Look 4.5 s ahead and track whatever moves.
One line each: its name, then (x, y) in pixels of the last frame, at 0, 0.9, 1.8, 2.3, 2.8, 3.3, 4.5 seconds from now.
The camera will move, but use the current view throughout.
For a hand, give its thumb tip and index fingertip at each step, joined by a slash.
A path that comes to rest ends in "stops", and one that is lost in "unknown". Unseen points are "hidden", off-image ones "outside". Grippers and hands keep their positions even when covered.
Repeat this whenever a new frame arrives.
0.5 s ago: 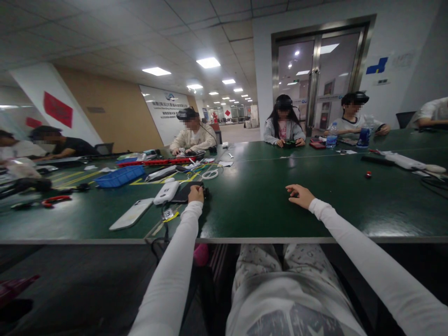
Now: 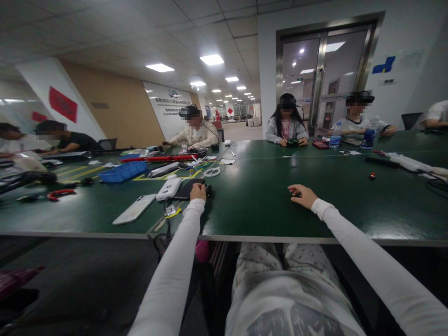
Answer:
left hand: (204, 186)/(202, 186) (207, 187)/(205, 185) (209, 187)/(205, 186) (209, 187)/(205, 186) (209, 186)/(206, 186) (209, 186)/(206, 186) (216, 189)/(217, 187)

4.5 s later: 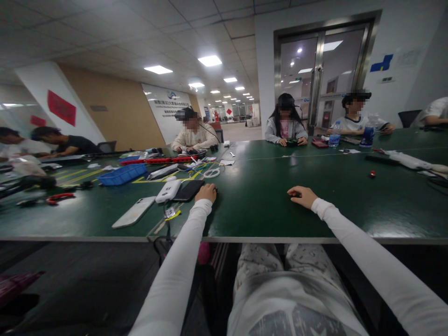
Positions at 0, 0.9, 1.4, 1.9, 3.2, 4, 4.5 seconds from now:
small black plastic part: (216, 191) (217, 189) (217, 190) hidden (282, 185) stops
small black and red device: (295, 195) hidden hidden hidden (291, 187) stops
right hand: (293, 199)/(288, 194) (310, 298)/(293, 285) unknown

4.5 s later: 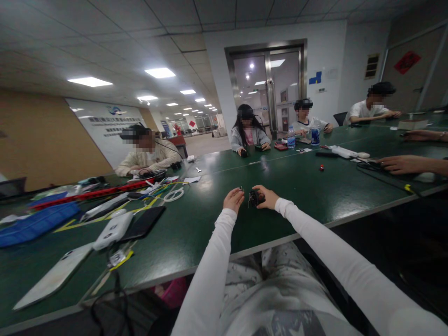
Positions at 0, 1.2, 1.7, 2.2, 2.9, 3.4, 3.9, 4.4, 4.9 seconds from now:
small black plastic part: (251, 199) (169, 227) (169, 227) (169, 227) (169, 226) (170, 226) (199, 215) (247, 202) (249, 202)
left hand: (241, 192)/(239, 189) (166, 225)/(163, 224) (163, 223)/(161, 223) (165, 223)/(161, 224) (167, 224)/(164, 223) (166, 223)/(166, 223) (199, 214)/(199, 212) (252, 201)/(252, 198) (253, 202)/(252, 199)
right hand: (259, 209)/(254, 189) (258, 210)/(255, 195) (259, 210)/(255, 197) (259, 210)/(255, 198) (259, 210)/(255, 199) (259, 210)/(255, 200) (259, 211)/(254, 200) (257, 212)/(253, 196) (257, 211)/(254, 196)

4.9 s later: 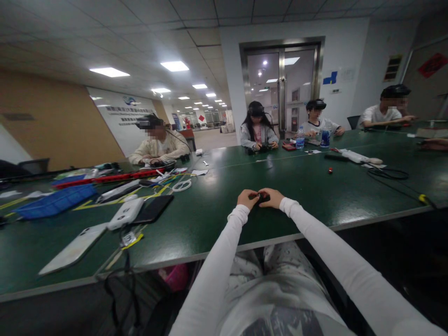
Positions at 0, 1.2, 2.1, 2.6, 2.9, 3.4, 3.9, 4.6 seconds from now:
small black plastic part: (254, 198) (255, 200) (242, 196) (181, 211) stops
left hand: (258, 198)/(257, 194) (236, 186)/(235, 185) (238, 195)/(238, 193) (175, 210)/(174, 208) (173, 211)/(173, 208) (168, 209)/(166, 207) (173, 209)/(172, 208) (175, 210)/(172, 209)

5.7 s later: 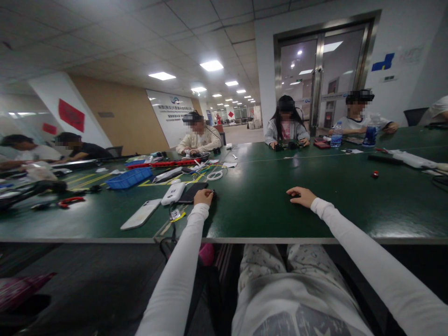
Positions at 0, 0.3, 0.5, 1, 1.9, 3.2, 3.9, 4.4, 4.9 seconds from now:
small black plastic part: (214, 195) (215, 194) (216, 194) (218, 195) (219, 194) (220, 195) (238, 194) (287, 190) (283, 193)
left hand: (212, 194)/(211, 192) (214, 194)/(213, 192) (215, 194)/(214, 192) (219, 195)/(218, 193) (220, 194)/(219, 193) (221, 194)/(222, 192) (241, 199)/(238, 185) (295, 193)/(281, 176) (279, 193)/(278, 186)

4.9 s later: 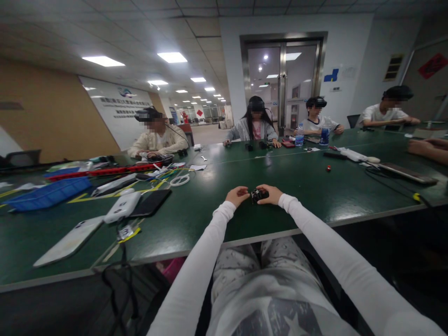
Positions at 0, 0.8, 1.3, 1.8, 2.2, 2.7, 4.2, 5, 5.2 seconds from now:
small black plastic part: (253, 196) (252, 194) (253, 197) (252, 194) (250, 193) (182, 202) (175, 207) stops
left hand: (249, 196)/(248, 190) (255, 194)/(254, 191) (236, 182)/(234, 180) (249, 188)/(248, 185) (249, 194)/(252, 190) (181, 203)/(180, 199) (171, 206)/(168, 204) (173, 207)/(171, 205) (174, 207)/(172, 205)

